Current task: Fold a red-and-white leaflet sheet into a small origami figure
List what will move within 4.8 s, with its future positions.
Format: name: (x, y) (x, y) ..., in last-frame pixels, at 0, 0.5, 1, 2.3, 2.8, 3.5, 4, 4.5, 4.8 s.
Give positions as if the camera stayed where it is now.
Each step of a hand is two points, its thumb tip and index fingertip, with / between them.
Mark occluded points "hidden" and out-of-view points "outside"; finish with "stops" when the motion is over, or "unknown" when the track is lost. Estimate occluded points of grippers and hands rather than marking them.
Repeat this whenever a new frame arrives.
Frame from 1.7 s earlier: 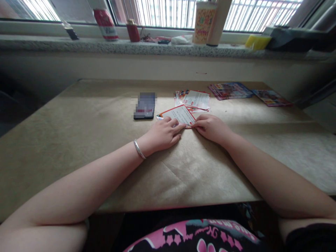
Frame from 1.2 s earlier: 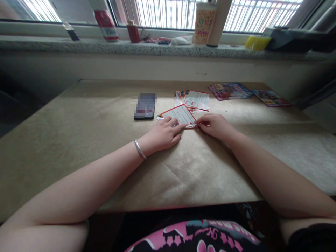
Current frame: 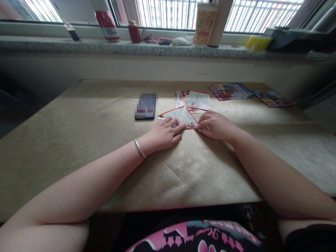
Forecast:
left hand: (182, 136)/(186, 125) (182, 136)/(186, 126) (182, 136)/(186, 125) (183, 136)/(188, 129) (177, 136)/(183, 131) (161, 131)/(166, 135) (173, 133)/(183, 130) (168, 132)/(177, 133) (165, 130)/(172, 133)
right hand: (200, 129)/(195, 131) (207, 129)/(202, 131) (209, 124)/(203, 127) (194, 130)/(193, 132) stops

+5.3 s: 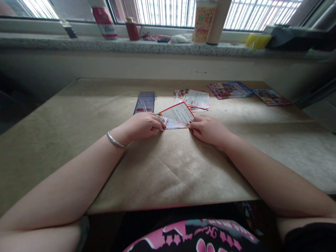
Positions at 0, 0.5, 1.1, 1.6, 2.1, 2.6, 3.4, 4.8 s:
red-and-white folded leaflet: (177, 116) (179, 114) (178, 115) (179, 117) (180, 117) (180, 118) (180, 116) (182, 124)
left hand: (159, 127)/(164, 133) (172, 132)/(177, 130) (171, 131)/(176, 130) (165, 130)/(169, 132) (161, 128)/(165, 133) (158, 128)/(164, 133) (170, 132)/(177, 127) (174, 137)/(179, 129)
right hand: (194, 129)/(190, 131) (186, 131)/(180, 129) (191, 130)/(183, 130) (198, 128)/(191, 130) (207, 125)/(201, 131) (208, 126)/(202, 131) (198, 121)/(191, 118) (194, 130)/(191, 132)

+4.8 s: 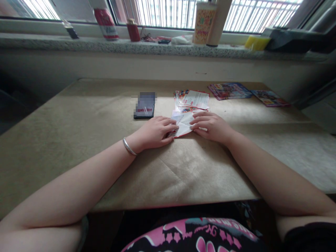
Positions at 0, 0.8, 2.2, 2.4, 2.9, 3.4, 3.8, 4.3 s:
right hand: (195, 130)/(191, 132) (192, 126)/(196, 129) (190, 125)/(193, 126) (190, 124)/(193, 126) (191, 124)/(194, 126) (192, 124)/(194, 126) (184, 126)/(187, 127) (187, 125)/(189, 127)

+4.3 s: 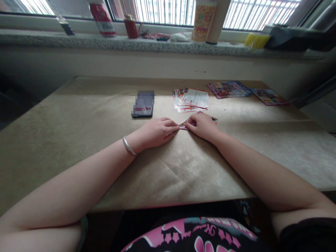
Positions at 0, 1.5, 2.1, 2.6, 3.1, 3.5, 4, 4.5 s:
left hand: (174, 134)/(180, 130) (168, 129)/(171, 130) (174, 134)/(179, 131) (174, 133)/(178, 131) (173, 134)/(178, 131) (174, 134)/(180, 131) (173, 134)/(178, 132) (167, 132)/(168, 133)
right hand: (186, 124)/(189, 126) (187, 125)/(189, 127) (183, 125)/(185, 126) (193, 125)/(194, 126) (193, 124)/(192, 124) (182, 131)/(177, 131) (188, 132)/(183, 133) (192, 131)/(189, 134)

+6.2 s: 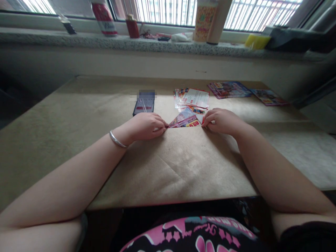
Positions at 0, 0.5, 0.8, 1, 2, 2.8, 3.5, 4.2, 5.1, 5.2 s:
red-and-white folded leaflet: (187, 119) (188, 119) (188, 118) (189, 117) (184, 115) (184, 115) (183, 113) (183, 115) (186, 116) (186, 116)
left hand: (164, 130)/(166, 132) (164, 129)/(166, 131) (169, 131)/(175, 127) (171, 131)/(177, 128) (174, 131)/(178, 128) (167, 131)/(169, 133) (171, 131)/(175, 130) (169, 132)/(170, 133) (167, 131)/(169, 133) (167, 130)/(168, 132)
right hand: (209, 124)/(203, 128) (209, 123)/(204, 127) (208, 119)/(204, 124) (204, 115)/(203, 119) (189, 126)/(181, 128) (189, 127)/(182, 128) (185, 129)/(176, 127) (200, 123)/(189, 125) (210, 118)/(202, 121) (210, 118)/(202, 122)

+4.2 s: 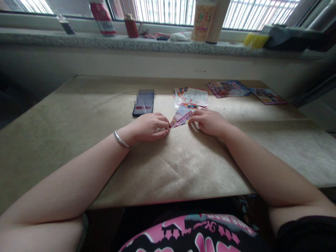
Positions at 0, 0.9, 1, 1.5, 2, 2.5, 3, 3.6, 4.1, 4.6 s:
red-and-white folded leaflet: (182, 115) (185, 116) (185, 116) (184, 116) (180, 118) (180, 118) (179, 127) (178, 128) stops
left hand: (169, 131)/(169, 132) (166, 130)/(169, 132) (166, 129)/(168, 132) (166, 126)/(168, 127) (169, 127)/(173, 122) (169, 126)/(175, 122) (171, 128)/(175, 128) (171, 127)/(174, 110) (163, 110)/(166, 100) (167, 130)/(172, 127)
right hand: (199, 122)/(188, 124) (209, 118)/(201, 121) (209, 117)/(201, 121) (199, 117)/(194, 112) (193, 121)/(186, 114) (195, 111)/(187, 111) (187, 129)/(185, 125) (186, 129)/(177, 124) (185, 130)/(178, 122) (188, 129)/(183, 127)

